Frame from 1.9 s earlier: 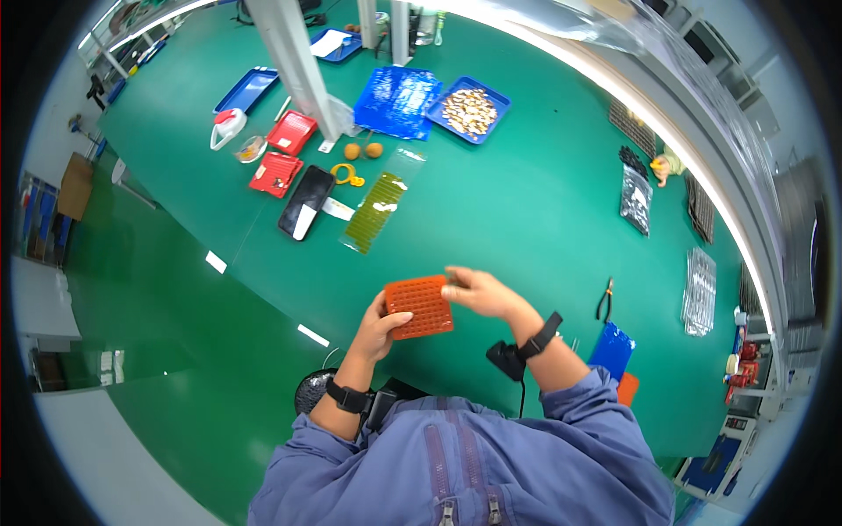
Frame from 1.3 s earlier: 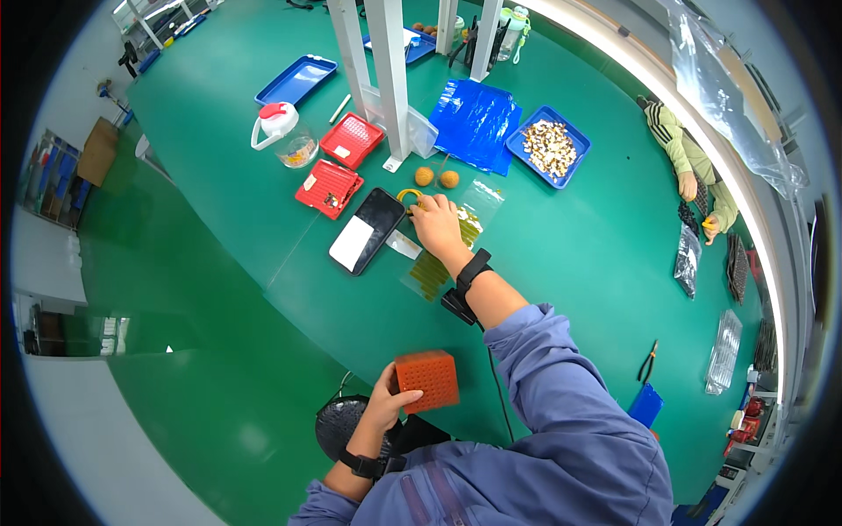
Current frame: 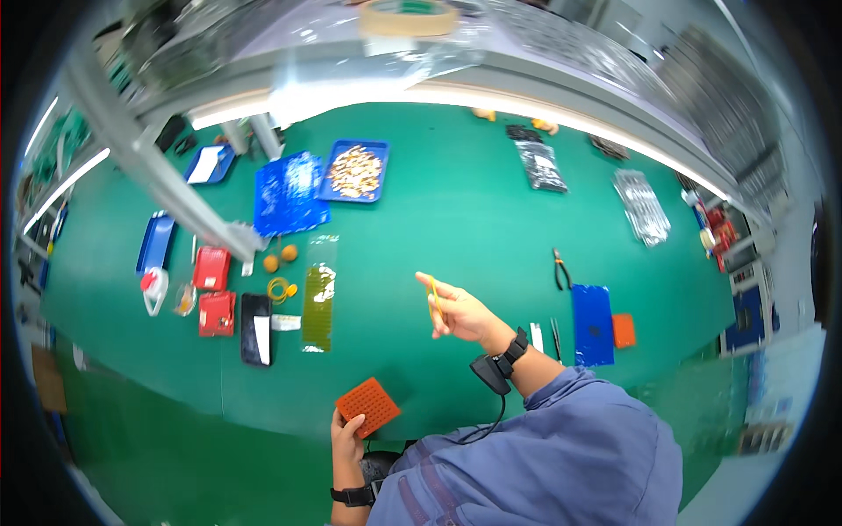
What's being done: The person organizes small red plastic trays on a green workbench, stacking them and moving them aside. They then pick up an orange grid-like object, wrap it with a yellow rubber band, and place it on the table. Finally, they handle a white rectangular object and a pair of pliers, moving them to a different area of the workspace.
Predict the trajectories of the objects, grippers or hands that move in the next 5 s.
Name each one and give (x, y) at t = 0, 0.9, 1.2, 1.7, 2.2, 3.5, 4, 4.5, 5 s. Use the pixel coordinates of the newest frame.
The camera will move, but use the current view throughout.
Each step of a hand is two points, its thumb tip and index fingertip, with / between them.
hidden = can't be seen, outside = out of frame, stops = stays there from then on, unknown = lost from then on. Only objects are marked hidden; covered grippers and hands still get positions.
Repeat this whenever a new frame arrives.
stack of orange grid trays: (368, 406) (477, 372) (487, 381) (482, 401) (488, 408) (494, 360) (426, 358) (361, 391) (369, 397)
yellow rubber band: (435, 295) (517, 356) (546, 361) (530, 369) (517, 379) (493, 363) (427, 363) (361, 393) (370, 398)
left hand: (361, 416)/(352, 399) (458, 369)/(457, 351) (472, 361)/(479, 346) (474, 358)/(476, 352) (475, 363)/(476, 359) (411, 367)/(412, 346) (411, 368)/(409, 348) (355, 401)/(338, 388) (366, 408)/(345, 391)
right hand: (431, 303)/(417, 281) (492, 368)/(477, 354) (517, 373)/(483, 358) (504, 389)/(464, 384) (500, 394)/(471, 394) (510, 354)/(487, 341) (431, 346)/(424, 336) (333, 289)/(325, 276) (294, 298)/(293, 295)

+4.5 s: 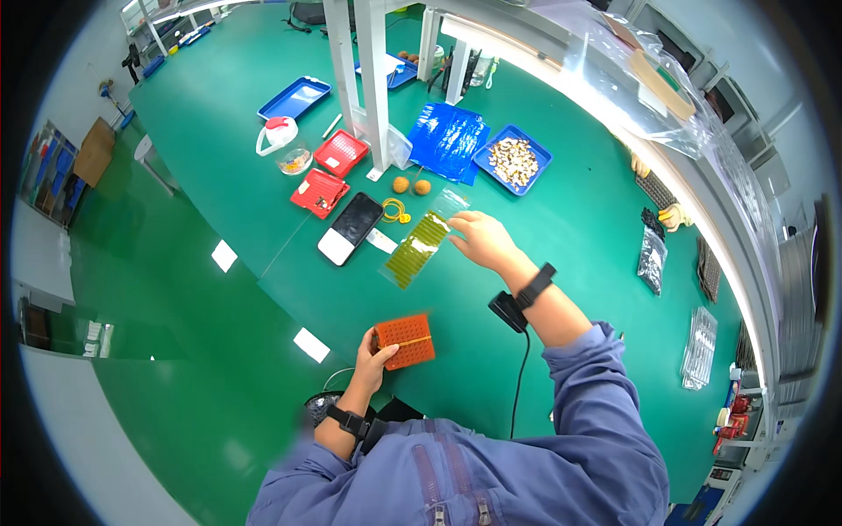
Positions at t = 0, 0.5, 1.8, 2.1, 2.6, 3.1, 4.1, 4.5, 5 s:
stack of orange grid trays: (405, 341) (407, 350) (403, 340) (435, 315) (502, 319) (506, 328) (495, 395) (493, 402) (484, 404)
yellow rubber band: (410, 342) (417, 355) (408, 341) (441, 311) (511, 317) (513, 332) (519, 391) (514, 396) (494, 402)
yellow rubber band: (392, 209) (392, 208) (497, 316) (505, 346) (529, 349) (542, 352) (506, 366) (506, 362) (505, 370)
left hand: (395, 345)/(386, 325) (400, 357)/(388, 331) (389, 342)/(389, 325) (419, 318)/(427, 303) (491, 329)/(478, 308) (470, 339)/(474, 325) (502, 361)/(505, 361) (504, 349)/(495, 346) (503, 344)/(486, 348)
right hand: (452, 241)/(451, 227) (399, 226)/(400, 223) (496, 312)/(479, 298) (487, 347)/(486, 321) (515, 329)/(508, 313) (523, 342)/(510, 322) (525, 388)/(489, 370) (523, 394)/(488, 373) (503, 401)/(475, 378)

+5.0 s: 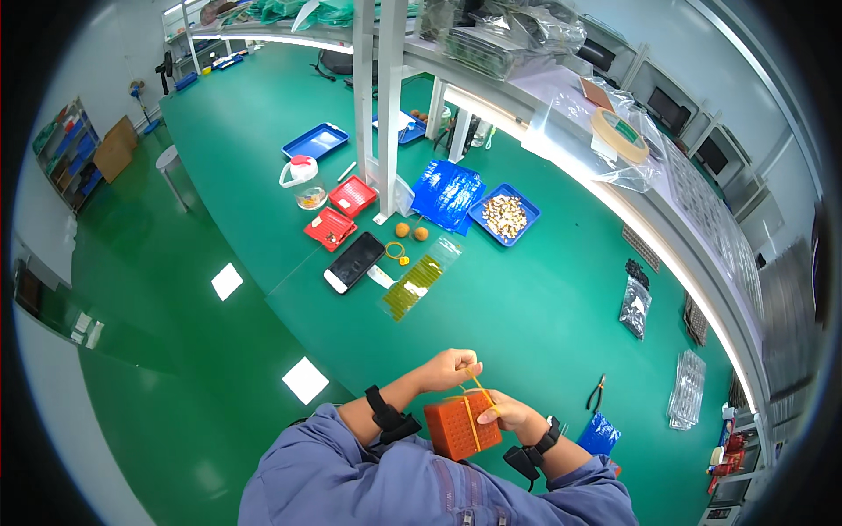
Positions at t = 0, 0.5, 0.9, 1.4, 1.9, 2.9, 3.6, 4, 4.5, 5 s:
stack of orange grid trays: (462, 425) (468, 414) (479, 386) (492, 365) (454, 343) (458, 294) (434, 253) (423, 250) stops
yellow rubber band: (471, 423) (479, 417) (486, 387) (493, 365) (454, 341) (458, 292) (432, 251) (421, 248) stops
yellow rubber band: (482, 389) (472, 389) (476, 384) (482, 362) (446, 341) (455, 290) (427, 249) (416, 246) stops
clear bag with yellow-green strips: (416, 283) (416, 283) (416, 283) (416, 283) (416, 283) (417, 279) (400, 336) stops
left hand: (482, 369)/(466, 374) (461, 365)/(447, 369) (461, 367)/(450, 370) (459, 366)/(456, 342) (440, 347)/(435, 330) (408, 336)/(403, 308) (375, 389)/(379, 366) (370, 384)/(373, 364) stops
right hand: (479, 421)/(455, 402) (486, 411)/(464, 392) (494, 386)/(479, 373) (503, 367)/(495, 350) (461, 347)/(455, 336) (463, 301)/(462, 299) (436, 257)/(442, 259) (427, 253)/(436, 258) (422, 252)/(432, 260) (424, 254)/(429, 263)

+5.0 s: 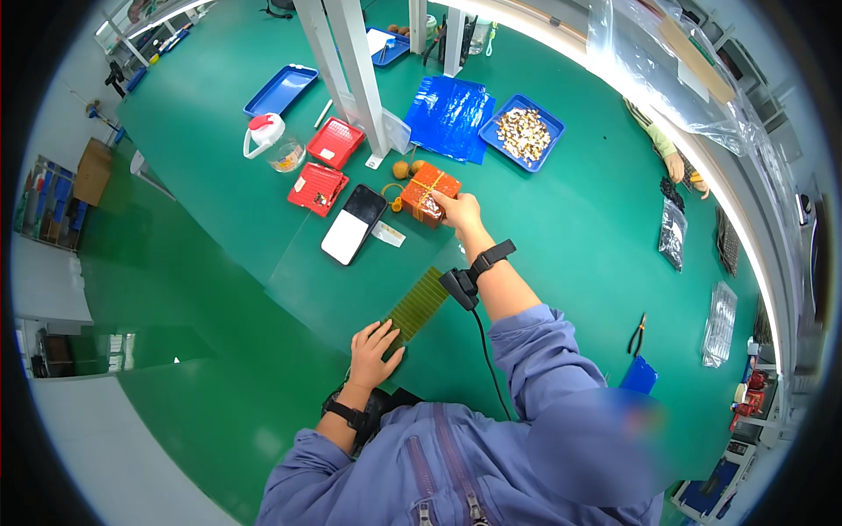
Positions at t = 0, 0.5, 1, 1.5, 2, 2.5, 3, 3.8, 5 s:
clear bag with yellow-green strips: (418, 304) (421, 304) (397, 288) (389, 284) (413, 296) stops
white flat strips: hidden hidden hidden (585, 385) (585, 385) (577, 379) (568, 381) (512, 349) (507, 356)
left hand: (400, 349)/(397, 331) (403, 332)/(389, 316) (375, 314)/(369, 307) (360, 314)/(350, 296) (454, 332)/(454, 313) (565, 374)/(568, 355) (560, 377)/(559, 368) (502, 350)/(503, 336) (493, 367)/(491, 357)
right hand: (434, 193)/(442, 200) (466, 276)/(466, 247) (518, 322)/(521, 300) (574, 416)/(581, 398) (597, 448)/(603, 443) (607, 430)/(609, 423) (587, 430)/(588, 421) (557, 407)/(558, 392) (577, 396)/(587, 387)

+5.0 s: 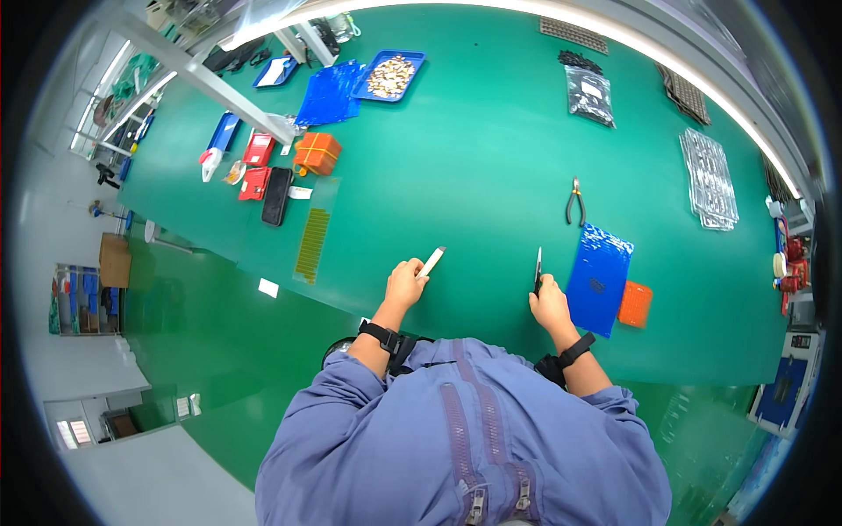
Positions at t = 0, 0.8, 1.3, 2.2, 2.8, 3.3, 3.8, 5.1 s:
white flat strips: (430, 263) (305, 201) (318, 196) (311, 196) (310, 187) (316, 191) (312, 200) (312, 200)
small white paper label: (300, 192) (300, 192) (300, 192) (300, 192) (296, 192) (304, 189) (306, 190) (205, 113)
metal tweezers: (538, 270) (505, 273) (507, 274) (507, 274) (508, 274) (508, 273) (508, 273) (489, 257)
left hand: (424, 279)/(420, 270) (309, 215)/(303, 212) (315, 207)/(306, 199) (306, 211)/(301, 209) (322, 194)/(306, 189) (326, 202)/(314, 193) (315, 195)/(304, 199) (207, 109)/(207, 95)
right hand: (534, 293)/(544, 281) (511, 296)/(517, 289) (515, 298)/(521, 292) (513, 297)/(520, 292) (515, 298)/(523, 293) (514, 298)/(522, 292) (515, 298)/(522, 293) (493, 284)/(501, 272)

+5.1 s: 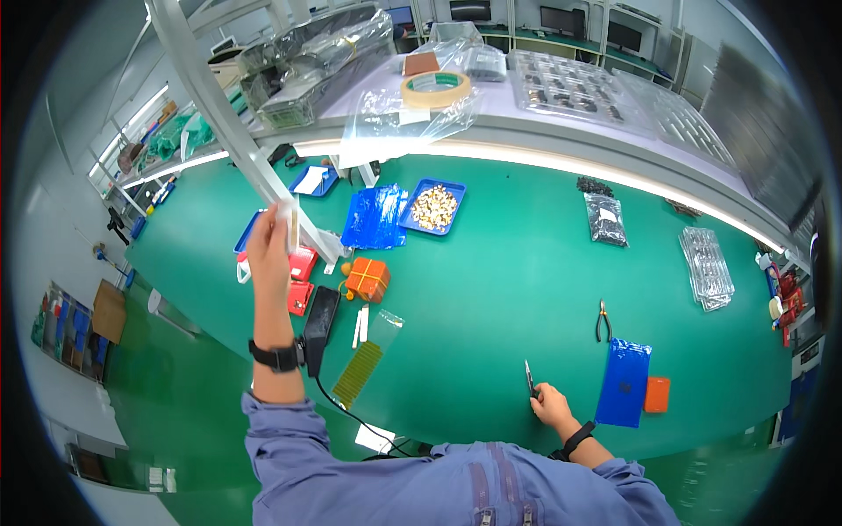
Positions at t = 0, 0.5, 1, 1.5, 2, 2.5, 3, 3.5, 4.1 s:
metal tweezers: (530, 379) (534, 387) (538, 380) (530, 374) (495, 369) (462, 375) (375, 348) (347, 312) (350, 311)
black-handled pliers: (603, 321) (603, 321) (603, 321) (603, 321) (603, 321) (583, 319) (538, 363) (554, 378) (546, 387)
left hand: (284, 219)/(282, 202) (361, 75)/(354, 77) (323, 138)/(334, 122) (503, 396)/(505, 385) (484, 384)/(486, 386) (455, 393)/(457, 391) (376, 360)/(377, 358) (352, 325)/(346, 320) (355, 328)/(354, 320)
right hand: (532, 401)/(538, 390) (533, 416)/(539, 402) (529, 407)/(537, 402) (525, 403)/(524, 403) (554, 357)/(560, 353) (578, 338)/(584, 332) (539, 388)/(539, 381) (551, 401)/(553, 398) (543, 410)/(547, 406)

